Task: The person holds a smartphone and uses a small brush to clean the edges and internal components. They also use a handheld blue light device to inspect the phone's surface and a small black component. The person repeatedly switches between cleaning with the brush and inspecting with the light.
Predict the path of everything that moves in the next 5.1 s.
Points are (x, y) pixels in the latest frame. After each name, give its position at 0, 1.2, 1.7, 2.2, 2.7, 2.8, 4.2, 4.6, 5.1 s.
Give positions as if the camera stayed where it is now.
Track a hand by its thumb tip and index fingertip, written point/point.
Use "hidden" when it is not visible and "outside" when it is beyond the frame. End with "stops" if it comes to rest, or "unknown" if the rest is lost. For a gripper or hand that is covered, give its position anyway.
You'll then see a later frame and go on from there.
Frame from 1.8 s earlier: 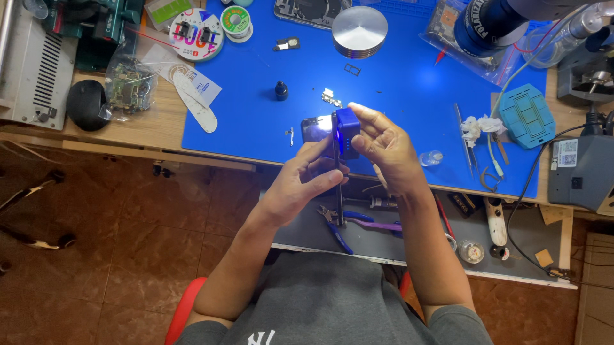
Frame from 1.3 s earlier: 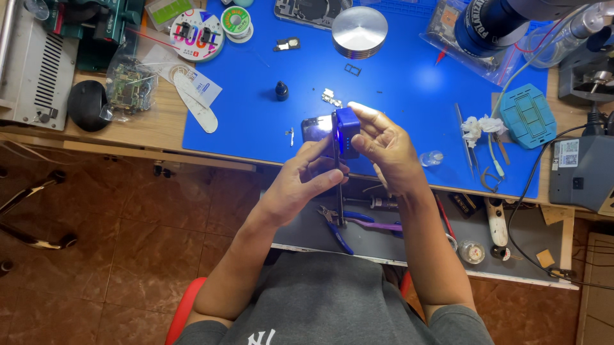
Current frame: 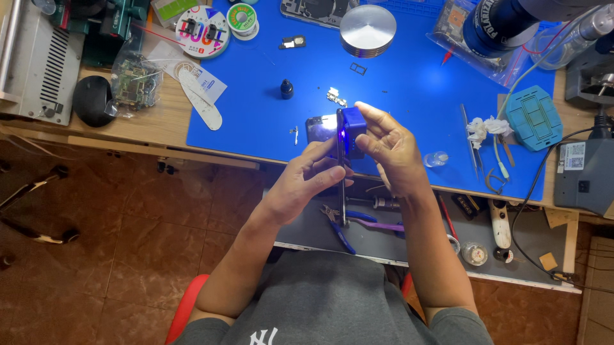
dark phone back housing: (342, 168) (317, 94) (322, 103) (312, 91) (304, 81) (304, 77) (339, 153) (343, 156) (344, 158)
blue and yellow cube UV lamp: (354, 132) (430, 91) stops
thin double-ended hand tool with brass collars: hidden (391, 152) (391, 152) (398, 144) (431, 144) (436, 143) (402, 165) (403, 170) (404, 170)
left hand: (344, 172)/(346, 130) (303, 90)/(329, 84) (320, 108)/(328, 86) (299, 73)/(334, 91) (297, 50)/(324, 81) (297, 50)/(325, 74) (331, 146)/(335, 124) (338, 152)/(337, 126) (341, 157)/(338, 126)
right hand: (354, 139)/(358, 103) (428, 101)/(446, 75) (387, 176)/(400, 158) (393, 172)/(396, 152) (415, 161)/(415, 141) (429, 145)/(423, 134) (362, 138)/(372, 143) stops

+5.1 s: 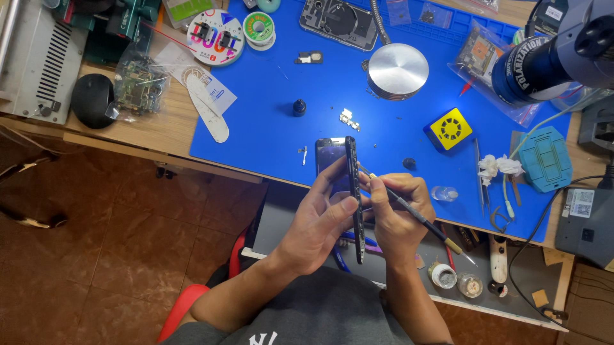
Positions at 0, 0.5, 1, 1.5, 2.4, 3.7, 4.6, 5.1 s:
dark phone back housing: (356, 199) (353, 200) (351, 202) (349, 201) (346, 194) (299, 157) (258, 136) (261, 138)
thin double-ended hand tool with brass collars: (414, 214) (416, 212) (418, 214) (418, 214) (418, 216) (438, 227) (401, 110) (409, 123)
left hand: (354, 204)/(352, 160) (351, 204)/(351, 162) (350, 206)/(351, 163) (347, 205)/(349, 162) (342, 196)/(348, 160) (286, 145)/(314, 145) (240, 126)/(232, 108) (294, 140)/(298, 127)
right hand: (377, 179)/(387, 184) (374, 176)/(384, 182) (371, 177)/(381, 182) (377, 179)/(386, 184) (374, 183)/(385, 189) (427, 193)/(412, 183) (402, 119)/(407, 118) (373, 142)/(372, 142)

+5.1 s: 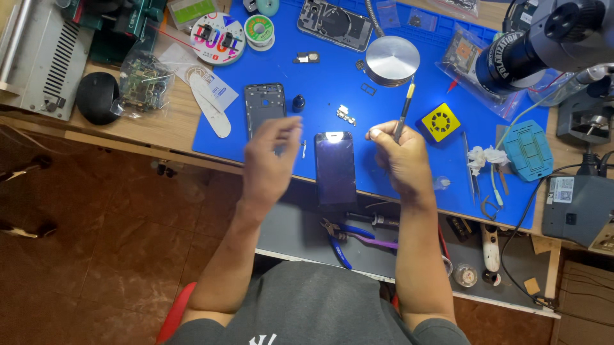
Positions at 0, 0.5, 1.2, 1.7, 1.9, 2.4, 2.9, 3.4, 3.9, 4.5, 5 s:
thin double-ended hand tool with brass collars: (404, 113) (400, 120) (402, 129) (401, 132) (399, 134) (399, 135) (400, 136) (399, 137) (388, 137) (353, 124) (373, 164)
left hand: (297, 128)/(301, 117) (356, 138)/(358, 137) (354, 139)/(357, 139) (357, 143)/(358, 141) (355, 141)/(356, 140) (355, 142)/(357, 144) (355, 143)/(357, 143) (355, 145)/(356, 142) (289, 132)/(289, 131) (275, 127)/(275, 124) (280, 128)/(280, 124)
right hand: (370, 131)/(370, 132) (362, 142)/(372, 136) (359, 143)/(362, 139) (360, 143)/(363, 140) (358, 146)/(362, 142) (363, 148)/(363, 145) (363, 149)/(364, 147) (360, 151)/(362, 149) (373, 121)/(356, 125) (332, 112)/(332, 104) (381, 162)/(367, 134)

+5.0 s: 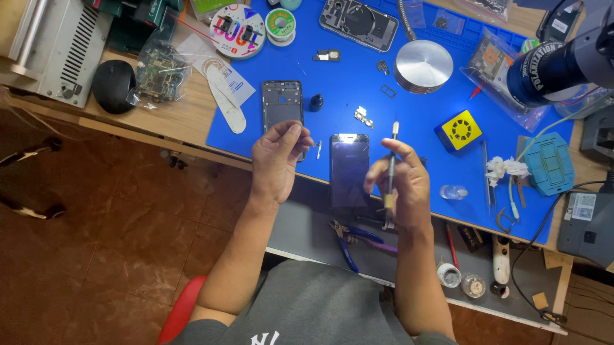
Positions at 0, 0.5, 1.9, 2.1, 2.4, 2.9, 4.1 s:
thin double-ended hand tool with brass collars: (391, 171) (384, 142) (373, 129) (373, 129) (381, 130) (394, 131) (384, 124)
left hand: (298, 128)/(298, 124) (296, 127)/(299, 124) (299, 128)/(302, 123) (299, 128)/(302, 123) (303, 128)/(307, 124) (312, 123)/(315, 119) (303, 114)/(307, 112)
right hand: (401, 170)/(387, 139) (363, 130)/(363, 117) (350, 117)/(348, 107) (351, 117)/(348, 107) (366, 121)/(359, 115) (371, 121)/(371, 117) (362, 114)/(362, 112)

